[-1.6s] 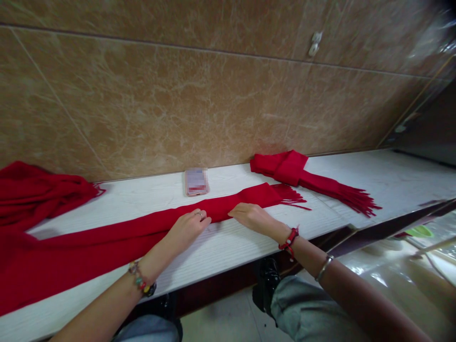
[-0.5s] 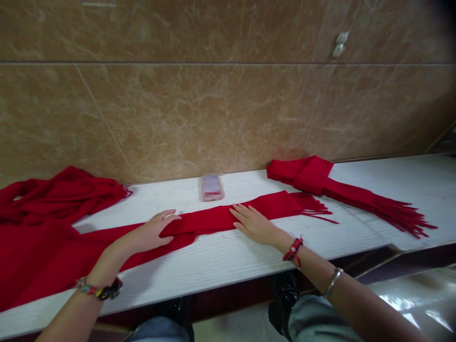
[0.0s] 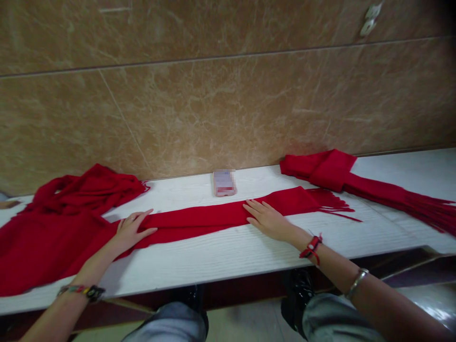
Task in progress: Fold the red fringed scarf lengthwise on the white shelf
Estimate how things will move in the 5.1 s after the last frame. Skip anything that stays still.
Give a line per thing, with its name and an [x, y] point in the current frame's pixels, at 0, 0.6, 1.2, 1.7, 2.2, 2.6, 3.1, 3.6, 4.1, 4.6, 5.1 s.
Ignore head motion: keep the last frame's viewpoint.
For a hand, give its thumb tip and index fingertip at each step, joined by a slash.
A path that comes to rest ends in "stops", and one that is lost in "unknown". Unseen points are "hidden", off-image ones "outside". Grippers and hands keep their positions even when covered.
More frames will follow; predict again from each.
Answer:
red fringed scarf: [164, 227] [162, 222] [161, 229] [162, 228] [156, 231] [155, 233] [145, 233] [154, 232] [150, 228] [154, 230] [163, 229]
left hand: [153, 227]/[151, 211] [136, 220]/[142, 217] [126, 242]/[137, 240] [144, 237]/[158, 233] [121, 243]/[139, 237] [118, 248]/[132, 248] [187, 220]/[191, 209] [199, 225]/[204, 208] [176, 226]/[173, 223] [193, 220]/[188, 219] [220, 222]/[220, 209]
right hand: [248, 220]/[243, 207] [248, 220]/[243, 208] [250, 220]/[242, 211] [222, 226]/[212, 227] [225, 225]/[216, 226] [225, 228]/[220, 231] [207, 232]/[204, 214] [233, 215]/[230, 202] [258, 214]/[256, 204] [234, 224]/[233, 208] [233, 219]/[231, 205]

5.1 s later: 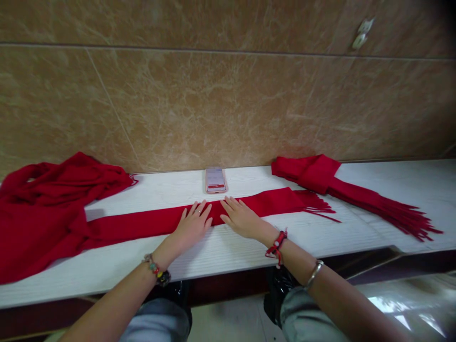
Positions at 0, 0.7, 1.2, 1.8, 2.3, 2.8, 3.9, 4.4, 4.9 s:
red fringed scarf: [150, 224] [155, 222] [155, 222] [157, 222] [142, 222] [151, 222] [150, 223] [163, 217] [191, 210]
left hand: [210, 219]/[210, 206] [206, 218]/[199, 205] [204, 222]/[214, 218] [213, 222]/[217, 219] [204, 208]/[204, 202] [214, 206]/[215, 204] [217, 197]/[219, 198] [252, 169]/[254, 169] [288, 177]/[290, 179]
right hand: [222, 217]/[222, 202] [281, 196]/[281, 186] [261, 219]/[248, 208] [267, 215]/[260, 213] [224, 224]/[220, 222] [224, 226]/[221, 226] [225, 216]/[225, 217] [269, 188]/[256, 178] [304, 194]/[293, 187]

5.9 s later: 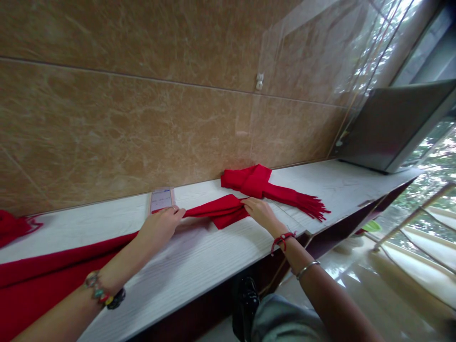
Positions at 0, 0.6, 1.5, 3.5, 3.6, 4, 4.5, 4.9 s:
red fringed scarf: [100, 255] [101, 263] [93, 267] [113, 260] [113, 257] [120, 254] [118, 255] [116, 255]
left hand: [173, 218]/[182, 217] [170, 230]/[181, 224] [172, 233]/[186, 226] [223, 226]/[221, 208] [222, 227]/[221, 209] [207, 226]/[216, 216] [194, 219]/[210, 212] [189, 234]/[209, 232]
right hand: [245, 205]/[239, 204] [246, 209]/[237, 206] [236, 215]/[232, 218] [238, 207]/[231, 206] unknown

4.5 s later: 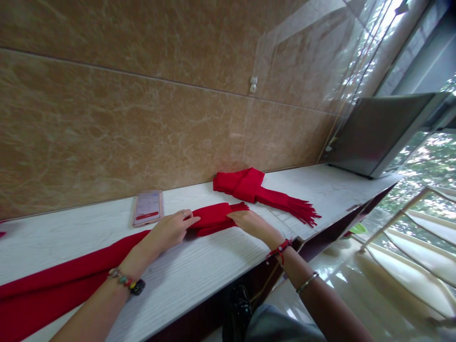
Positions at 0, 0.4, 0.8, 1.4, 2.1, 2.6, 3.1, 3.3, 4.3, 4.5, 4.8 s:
red fringed scarf: [91, 271] [89, 271] [79, 276] [47, 293] outside outside outside outside outside outside outside
left hand: [183, 226]/[200, 219] [176, 243]/[198, 240] [209, 236]/[204, 216] [165, 253]/[160, 227] [106, 276]/[106, 250] outside outside outside outside unknown
right hand: [234, 220]/[226, 219] [237, 223]/[226, 221] [213, 218]/[214, 206] [216, 214]/[219, 201] [153, 270]/[149, 248] [166, 259]/[155, 252] [167, 255]/[154, 248] [153, 260]/[139, 257] [178, 249]/[160, 250] [183, 244]/[166, 244] [180, 248]/[164, 247]

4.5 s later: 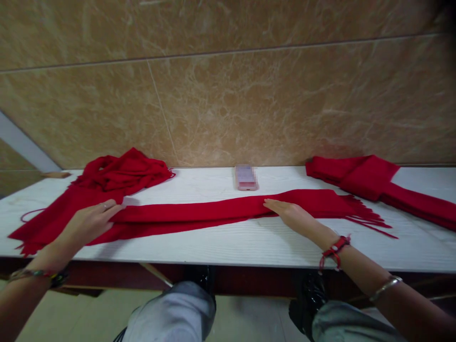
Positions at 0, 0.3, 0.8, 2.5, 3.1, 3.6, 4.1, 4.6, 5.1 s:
red fringed scarf: [180, 216] [179, 219] [188, 212] [197, 210] [200, 209] [199, 208] [202, 209] stops
left hand: [113, 219]/[124, 212] [113, 230]/[130, 221] [195, 218]/[201, 207] [248, 210]/[246, 199] [265, 210]/[266, 197] [248, 202]/[270, 195] [265, 199]/[268, 198] [263, 204]/[266, 205] [278, 201]/[281, 201]
right hand: [280, 210]/[263, 205] [277, 212]/[262, 207] [263, 221]/[252, 209] [332, 198]/[322, 192] [311, 199]/[305, 188] [311, 197]/[305, 188] [298, 213]/[287, 195] [298, 207]/[291, 207] [304, 204]/[297, 199]

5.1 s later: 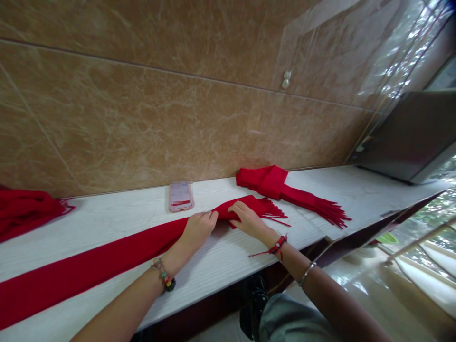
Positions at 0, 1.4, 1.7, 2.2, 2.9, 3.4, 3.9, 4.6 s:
red fringed scarf: [114, 256] [117, 256] [120, 256] [124, 251] [115, 255] [76, 269] [75, 260] [76, 252]
left hand: [211, 220]/[215, 219] [208, 236]/[225, 226] [205, 228]/[222, 221] [188, 229]/[209, 223] [187, 242]/[190, 231] [162, 242]/[169, 248] [108, 253]/[140, 243] [163, 232]/[172, 222]
right hand: [233, 218]/[227, 214] [243, 222]/[235, 216] [236, 211]/[232, 200] [237, 213]/[233, 202] [233, 217]/[228, 205] [217, 222]/[213, 212] [220, 222]/[214, 213] [222, 222]/[216, 213]

